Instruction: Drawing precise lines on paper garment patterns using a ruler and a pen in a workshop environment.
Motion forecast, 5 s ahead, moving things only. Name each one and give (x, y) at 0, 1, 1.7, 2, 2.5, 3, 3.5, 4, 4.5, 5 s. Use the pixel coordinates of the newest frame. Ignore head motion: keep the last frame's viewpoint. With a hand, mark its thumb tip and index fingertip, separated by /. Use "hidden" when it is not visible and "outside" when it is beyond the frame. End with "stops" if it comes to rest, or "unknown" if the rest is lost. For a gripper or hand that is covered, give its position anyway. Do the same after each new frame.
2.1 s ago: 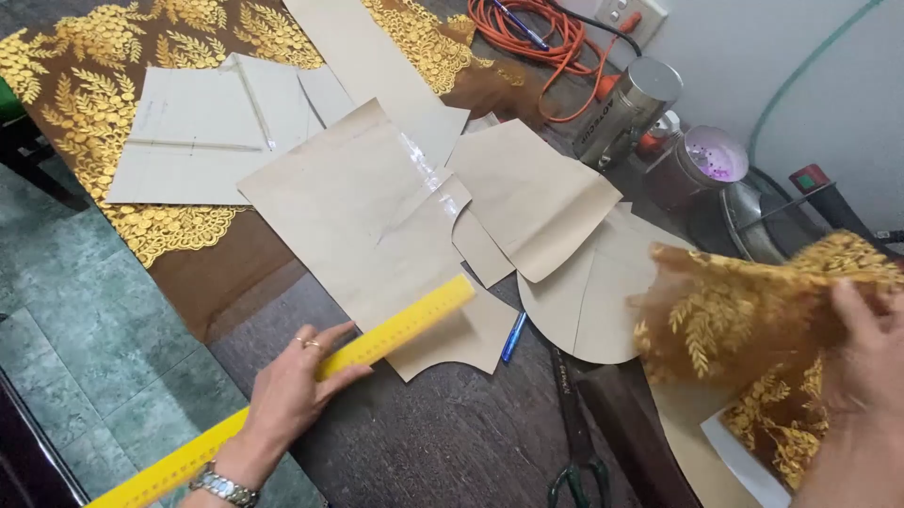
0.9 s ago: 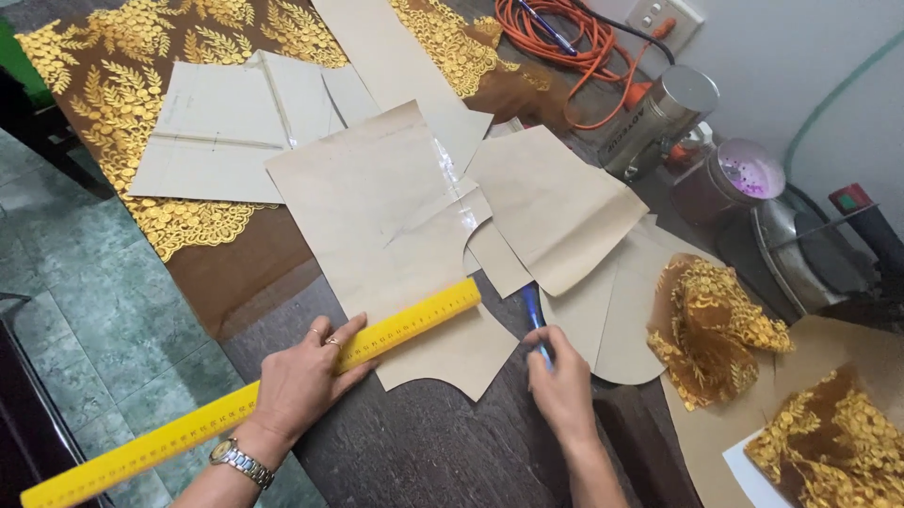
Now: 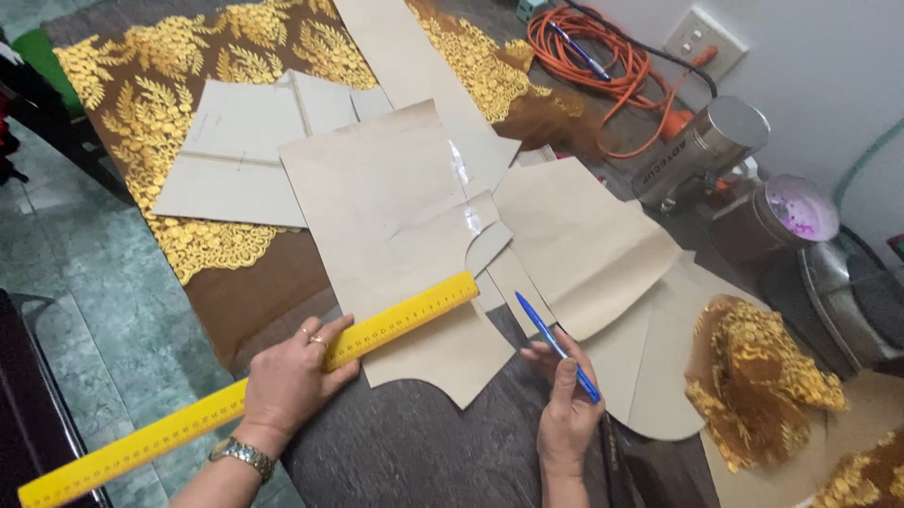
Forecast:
long yellow ruler: (251, 392) (254, 383) (257, 383) (256, 384) (255, 383) (255, 385) (254, 386) (254, 385) (254, 384) (282, 388)
left hand: (362, 365)/(349, 317) (352, 350)/(340, 308) (353, 350)/(341, 308) (353, 350)/(341, 308) (354, 350)/(341, 307) (353, 350)/(341, 307) (352, 349)/(341, 307) (351, 349)/(340, 308) (350, 349)/(340, 307) (361, 363)/(345, 309)
right hand: (567, 362)/(556, 333) (532, 338)/(537, 332) (547, 337)/(536, 325) (542, 338)/(534, 331) (540, 339)/(532, 331) (542, 339)/(533, 332) (542, 339)/(533, 333) (541, 339)/(532, 334) (547, 339)/(541, 329) (529, 339)/(524, 320)

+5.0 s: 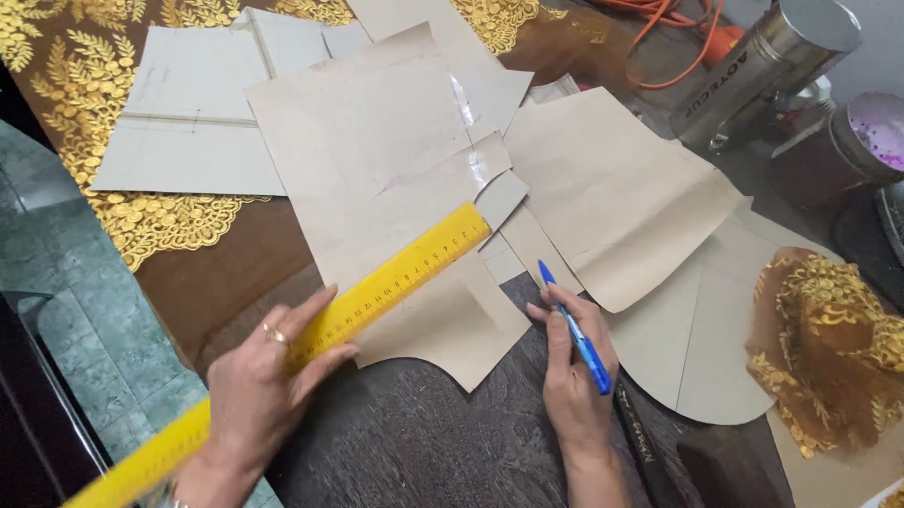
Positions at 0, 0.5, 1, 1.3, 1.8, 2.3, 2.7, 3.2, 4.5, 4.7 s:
long yellow ruler: (254, 391) (421, 392) (447, 383) (448, 382) (445, 385) (445, 388) (445, 392) (445, 387) stops
blue ballpoint pen: (575, 327) (613, 331) (661, 348) (656, 344) (631, 350) (631, 349) (587, 359) (597, 366) (587, 370) (563, 374)
left hand: (352, 354)/(327, 290) (386, 435)/(393, 376) (401, 422)/(411, 379) (399, 425)/(407, 379) (400, 427)/(407, 380) (400, 437)/(408, 382) (389, 445)/(396, 390) (387, 445)/(395, 394) (395, 436)/(406, 383) (397, 434)/(407, 384)
right hand: (556, 316)/(547, 292) (595, 314)/(589, 294) (636, 317)/(619, 322) (631, 314)/(613, 318) (613, 327)/(582, 361) (615, 325)/(578, 359) (551, 349)/(536, 354) (554, 358)/(541, 354) (534, 365)/(528, 360) (515, 376)/(516, 382)

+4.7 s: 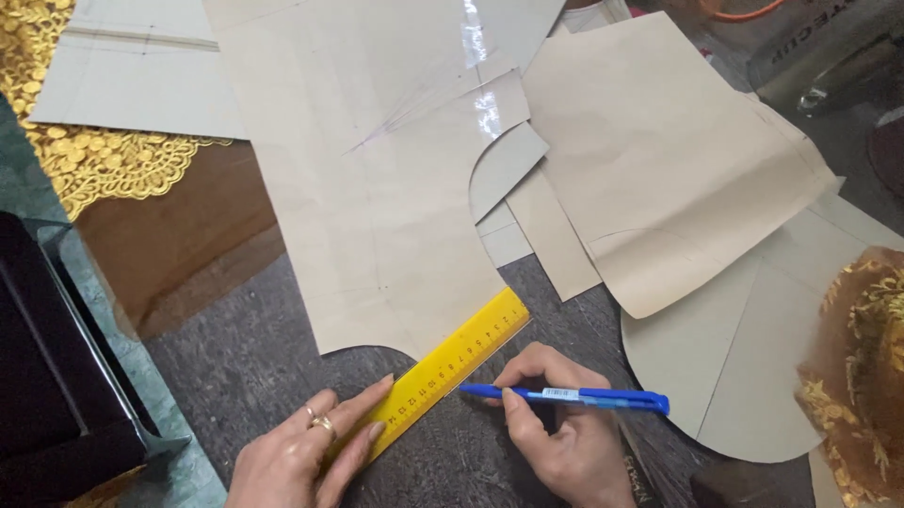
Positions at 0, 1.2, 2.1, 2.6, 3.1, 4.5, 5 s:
long yellow ruler: (431, 378) (430, 384) (426, 386) (425, 386) (424, 387) (204, 324) (239, 298)
blue ballpoint pen: (562, 395) (549, 383) (547, 383) (545, 383) (544, 384) (598, 385) (588, 378)
left hand: (368, 429)/(386, 373) (376, 433)/(390, 372) (375, 433)/(385, 378) (373, 434)/(386, 379) (374, 433)/(385, 378) (188, 292)/(188, 250) (199, 223)/(186, 179)
right hand: (503, 391)/(504, 396) (496, 390)/(490, 389) (491, 386)/(487, 387) (491, 392)/(487, 392) (491, 392)/(487, 392) (544, 370)/(530, 358) (542, 350)/(525, 327)

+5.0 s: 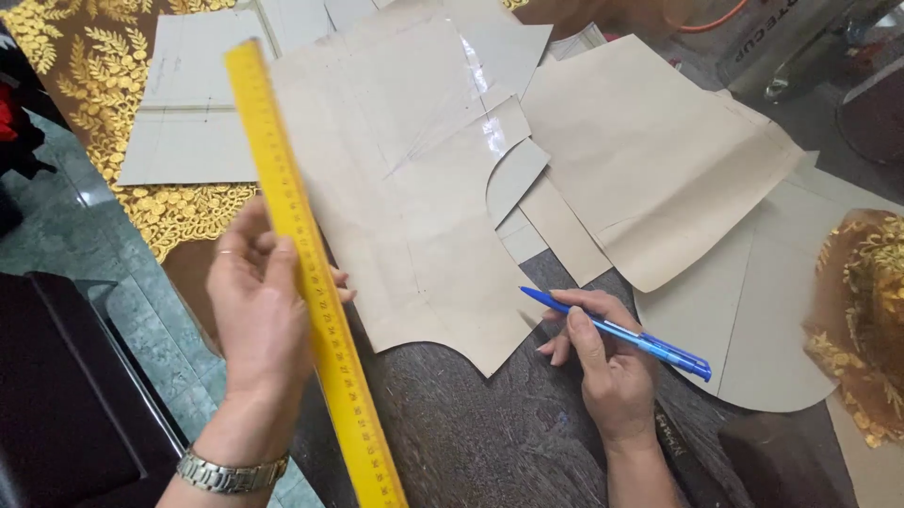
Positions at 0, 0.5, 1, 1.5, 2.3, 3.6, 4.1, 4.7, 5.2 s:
long yellow ruler: (318, 296) (389, 302) (402, 298) (423, 302) (404, 294) (406, 286) stops
blue ballpoint pen: (616, 332) (609, 327) (608, 326) (610, 321) (574, 330) stops
left hand: (286, 237)/(272, 204) (321, 231)/(287, 190) (344, 223)/(311, 190) (386, 262)/(337, 213) (458, 371)/(414, 268) (455, 369)/(421, 270) stops
right hand: (573, 313)/(556, 297) (570, 309)/(548, 295) (568, 309)/(546, 295) (568, 306)/(548, 293) (541, 314)/(527, 283) stops

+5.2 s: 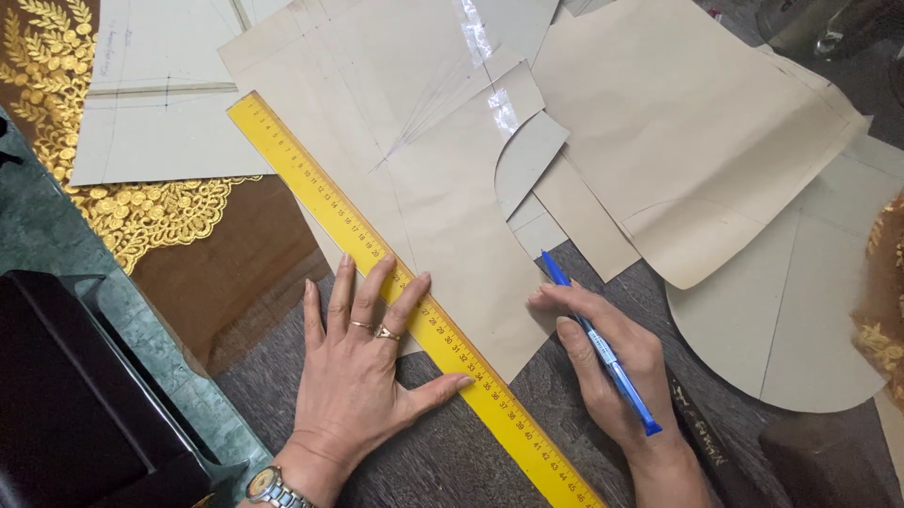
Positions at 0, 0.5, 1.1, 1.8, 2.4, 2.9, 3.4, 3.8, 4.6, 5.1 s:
long yellow ruler: (403, 294) (403, 292) (401, 291) (400, 294) (399, 294) (402, 295) (402, 295) (400, 278) (513, 234) (568, 230)
blue ballpoint pen: (600, 341) (601, 342) (632, 353) (517, 311) (506, 305) (594, 381) (587, 433) (529, 410) (598, 411) (604, 404)
left hand: (467, 381)/(424, 275) (467, 381)/(420, 272) (467, 383)/(420, 270) (468, 380)/(411, 273) (468, 379)/(413, 275) (469, 379)/(415, 277) (438, 343)/(401, 288) (392, 325)/(390, 308) (395, 331)/(393, 309) (412, 347)/(409, 320)
right hand: (560, 323)/(546, 288) (562, 322)/(545, 289) (577, 335)/(555, 303) (468, 316)/(458, 295) (460, 310)/(447, 294) (540, 382)/(527, 385) (543, 407)/(528, 384) (513, 456)/(510, 384) (555, 414)/(588, 386) (564, 388)/(590, 387)

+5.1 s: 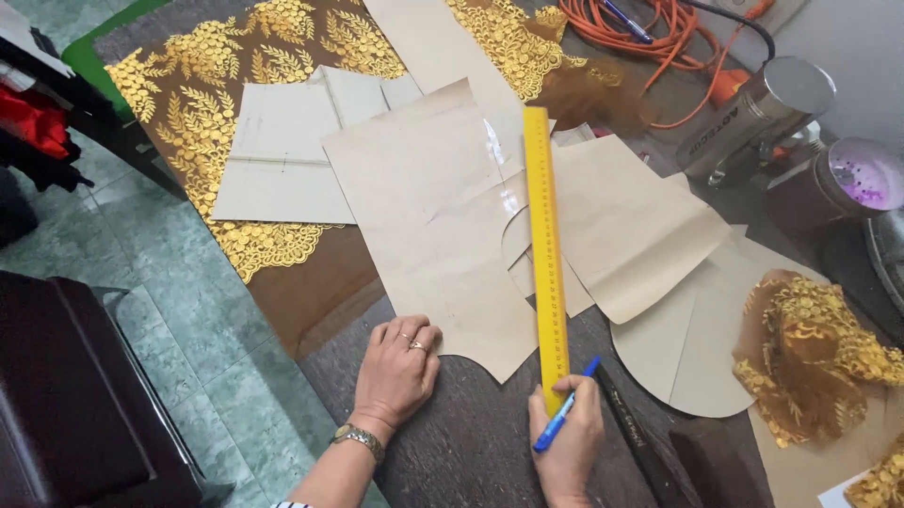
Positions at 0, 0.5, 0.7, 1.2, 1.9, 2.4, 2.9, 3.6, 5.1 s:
long yellow ruler: (548, 282) (542, 283) (543, 275) (548, 280) (544, 268) (496, 233) (409, 272) (423, 270) (432, 154)
blue ballpoint pen: (566, 405) (564, 407) (567, 409) (569, 412) (567, 410) (542, 388) (483, 378) (506, 391) (454, 358)
left hand: (436, 353)/(435, 335) (440, 357)/(442, 341) (440, 362)/(449, 345) (375, 281)/(390, 272) (387, 343)/(418, 333) (402, 366)/(437, 370) (391, 269)/(434, 259) (417, 284)/(442, 263) (440, 171)/(392, 88)
right hand: (539, 394)/(558, 392) (535, 393)/(552, 392) (538, 393)/(560, 393) (538, 393)/(557, 394) (535, 388)/(556, 390) (510, 370)/(529, 366) (459, 365)/(474, 357) (476, 369)/(499, 359) (448, 325)/(461, 321)

